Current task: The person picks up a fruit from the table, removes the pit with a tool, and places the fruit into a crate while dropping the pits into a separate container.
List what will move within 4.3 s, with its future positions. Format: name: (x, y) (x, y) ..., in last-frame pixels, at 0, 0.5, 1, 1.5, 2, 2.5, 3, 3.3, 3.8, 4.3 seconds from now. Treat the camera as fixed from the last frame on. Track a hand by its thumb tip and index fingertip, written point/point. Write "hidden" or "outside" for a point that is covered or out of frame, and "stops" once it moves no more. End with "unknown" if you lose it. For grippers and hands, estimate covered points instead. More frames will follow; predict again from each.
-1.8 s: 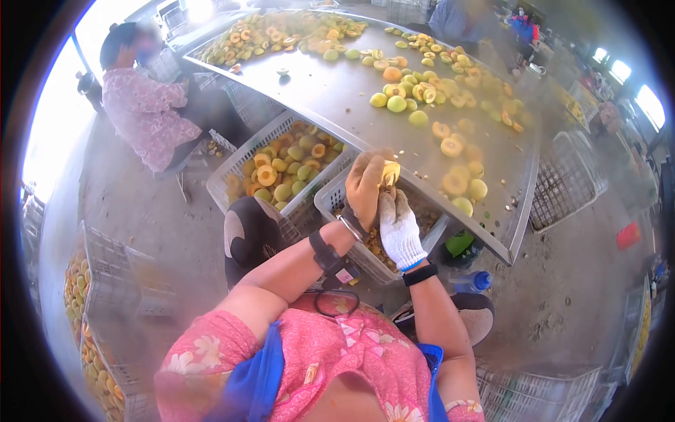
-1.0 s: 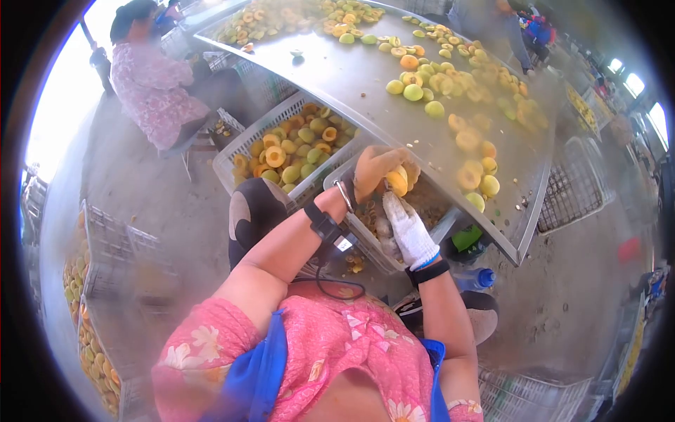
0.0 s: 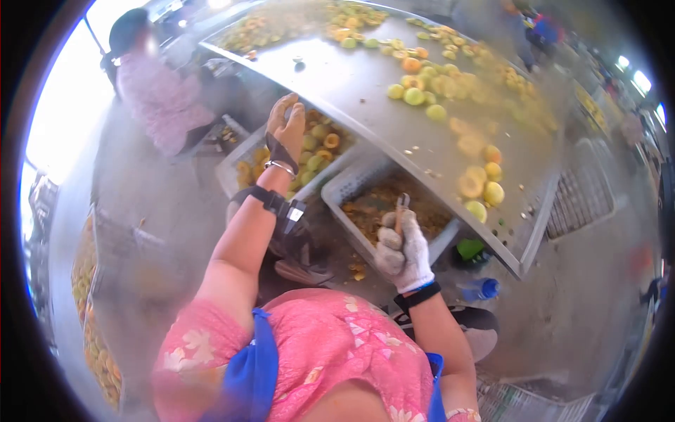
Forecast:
wooden-handled pitting tool: (401, 212) (440, 214) (437, 197) (425, 199) (410, 206) (388, 219) (376, 216) (373, 220) (369, 243) (391, 233)
yellow peach half: (470, 185) (475, 186) (438, 173) (423, 188) (413, 194) (394, 207) (375, 191) hidden hidden hidden
yellow-green peach half: (476, 211) (476, 211) (476, 211) (476, 211) (476, 211) (476, 211) (476, 211) (476, 211) (480, 213) (457, 154)
left hand: (304, 108)/(303, 101) (475, 190)/(477, 166) (437, 159)/(444, 156) (414, 169)/(433, 169) (408, 161)/(426, 175) (414, 179)/(408, 207) (371, 152)/(380, 174) (289, 117)/(297, 116) (483, 213)/(474, 190) (457, 156)/(456, 147)
right hand: (411, 211)/(392, 221) (450, 209)/(428, 217) (432, 209)/(426, 204) (420, 209)/(419, 202) (407, 215)/(405, 207) (388, 223)/(381, 233) (388, 215)/(372, 234) (381, 218)/(368, 235) (368, 244)/(371, 240) (389, 242)/(392, 239)

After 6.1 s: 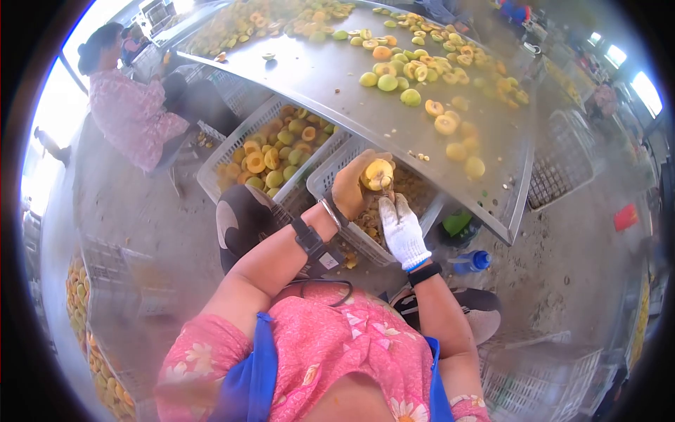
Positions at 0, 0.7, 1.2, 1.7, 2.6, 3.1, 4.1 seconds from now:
wooden-handled pitting tool: (388, 193) (391, 191) (380, 194) (380, 190) (376, 195) (377, 209) (336, 182)
yellow-green peach half: (378, 174) (388, 175) (387, 179) (386, 177) (387, 183) (394, 198) (306, 155)
left hand: (383, 176)/(386, 157) (376, 160)/(395, 162) (378, 144)/(393, 166) (371, 143)/(392, 165) (383, 144)/(400, 169) (390, 153)/(397, 187) (294, 134)/(312, 141)
right hand: (383, 201)/(388, 201) (384, 197)/(387, 194) (379, 203)/(373, 204) (378, 201)/(368, 203) (375, 209)/(364, 210) (384, 206)/(370, 226) (341, 183)/(334, 199)

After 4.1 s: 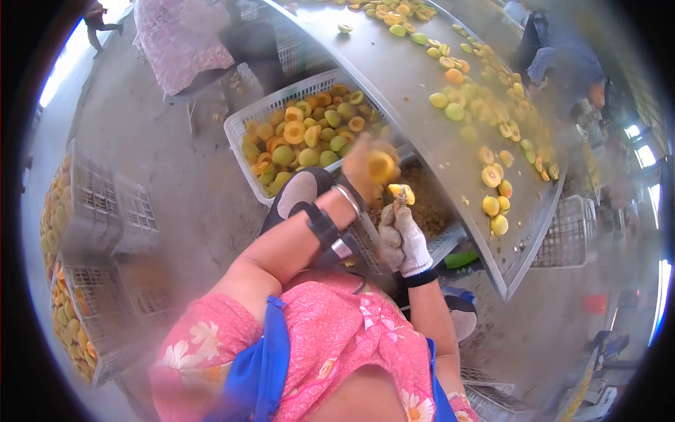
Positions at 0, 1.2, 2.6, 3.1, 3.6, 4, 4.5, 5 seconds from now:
wooden-handled pitting tool: (399, 205) (513, 188) (479, 99) (450, 53) (465, 107) (507, 113) (512, 127) (515, 142)
orange-skinned peach half: (455, 77) (455, 77) (455, 77) (455, 77) (434, 103) stops
yellow-green peach half: (439, 100) (439, 100) (439, 100) (439, 100) (401, 105) stops
green peach half: hidden hidden (441, 95) (441, 95) (417, 107) stops
green peach half: (468, 134) (468, 134) (468, 134) (462, 164) (458, 193) stops
green peach half: (455, 112) (455, 112) (455, 112) (429, 136) (422, 144) stops
yellow peach half: hidden hidden hidden (443, 80) (434, 110) (427, 121) stops
orange-fleshed peach half: hidden hidden (464, 111) (459, 133) (459, 168) stops
left hand: (368, 134)/(386, 151) (441, 144)/(438, 129) (407, 87)/(404, 85) (405, 87)/(404, 82) (409, 83)/(409, 80) (412, 83)/(411, 79) (416, 84)/(416, 85) (415, 88)/(417, 79)
right hand: (403, 207)/(390, 219) (502, 188)/(511, 181) (476, 101)/(479, 95) (447, 55)/(452, 53) (464, 106)/(464, 100) (503, 110)/(505, 114) (529, 134)/(533, 136) (513, 140)/(513, 144)

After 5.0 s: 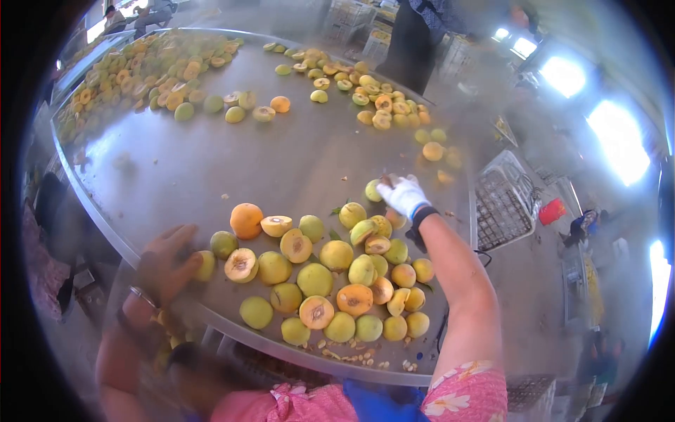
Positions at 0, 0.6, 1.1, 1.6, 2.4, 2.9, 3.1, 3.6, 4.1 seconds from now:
wooden-handled pitting tool: (388, 181) (459, 274) (379, 411) outside outside outside outside outside (289, 421)
yellow peach half: hidden hidden hidden (223, 389) outside outside outside (269, 420) outside
left hand: (194, 257)/(193, 231) (194, 261)/(187, 227) (218, 304)/(210, 279) (193, 377)/(220, 378) outside/(287, 421) outside/(294, 421) outside/(293, 417) outside/(271, 406) outside/(271, 419)
right hand: (382, 184)/(386, 181) (445, 287)/(442, 257) outside outside outside outside outside outside outside/(286, 420)

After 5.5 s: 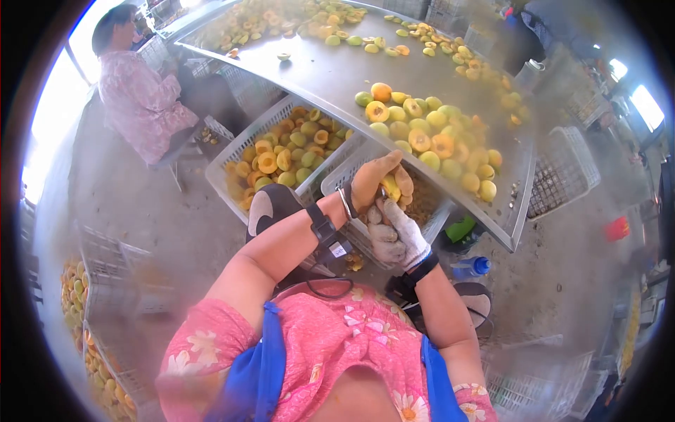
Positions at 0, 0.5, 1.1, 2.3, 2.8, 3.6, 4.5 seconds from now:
wooden-handled pitting tool: (382, 202) (424, 197) (419, 186) (414, 185) (408, 192) (406, 198) (417, 186)
yellow peach half: (377, 112) (377, 112) (376, 111) (417, 175) (412, 180) (411, 179) hidden
left hand: (397, 151)/(401, 187) (314, 120)/(321, 120) (383, 115)/(376, 100) (412, 156)/(426, 160) (419, 148)/(427, 173) (412, 149)/(423, 166) (389, 139)/(380, 126)
right hand: (390, 199)/(378, 216) (435, 192)/(418, 197) (428, 183)/(408, 191) (415, 193)/(411, 190) (409, 200)/(397, 207) (415, 194)/(401, 208) (425, 183)/(408, 191)

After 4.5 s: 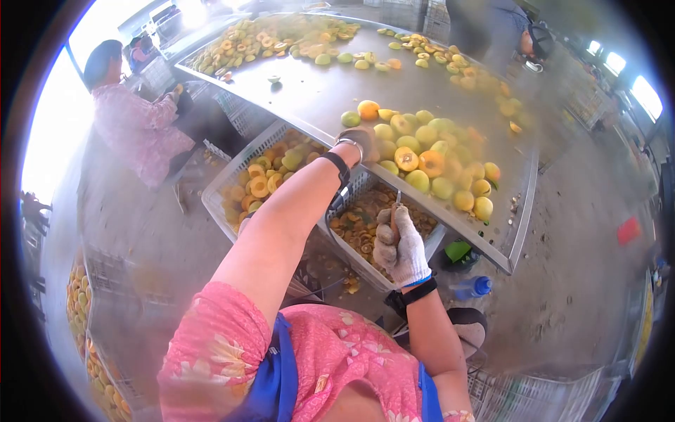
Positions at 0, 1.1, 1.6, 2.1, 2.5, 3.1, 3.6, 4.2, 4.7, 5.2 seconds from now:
wooden-handled pitting tool: (395, 211) (389, 209) (380, 220) (371, 229) (373, 233) (397, 217) (397, 218) (400, 211) (393, 214) (386, 217)
yellow-green peach half: (370, 153) (388, 200) (386, 207) (382, 218) (368, 200) hidden hidden hidden hidden hidden
yellow peach half: (385, 149) (385, 149) (385, 149) (385, 149) (385, 149) (379, 153) (385, 154) (394, 200) stops
left hand: (374, 160)/(366, 146) (376, 178)/(393, 183) (381, 169)/(400, 197) (390, 183)/(395, 220) (357, 166)/(373, 184) (388, 157)/(377, 144) (384, 151)/(391, 139) (386, 186)/(400, 181) (384, 188)/(398, 187) (382, 176)/(398, 194)
right hand: (404, 208)/(386, 217) (387, 218)/(378, 218) (382, 226)/(368, 230) (376, 228)/(363, 246) (386, 227)/(369, 243) (406, 211)/(385, 217) (405, 212)/(388, 220) (396, 216)/(396, 210) (387, 220)/(380, 216) (382, 225)/(373, 228)

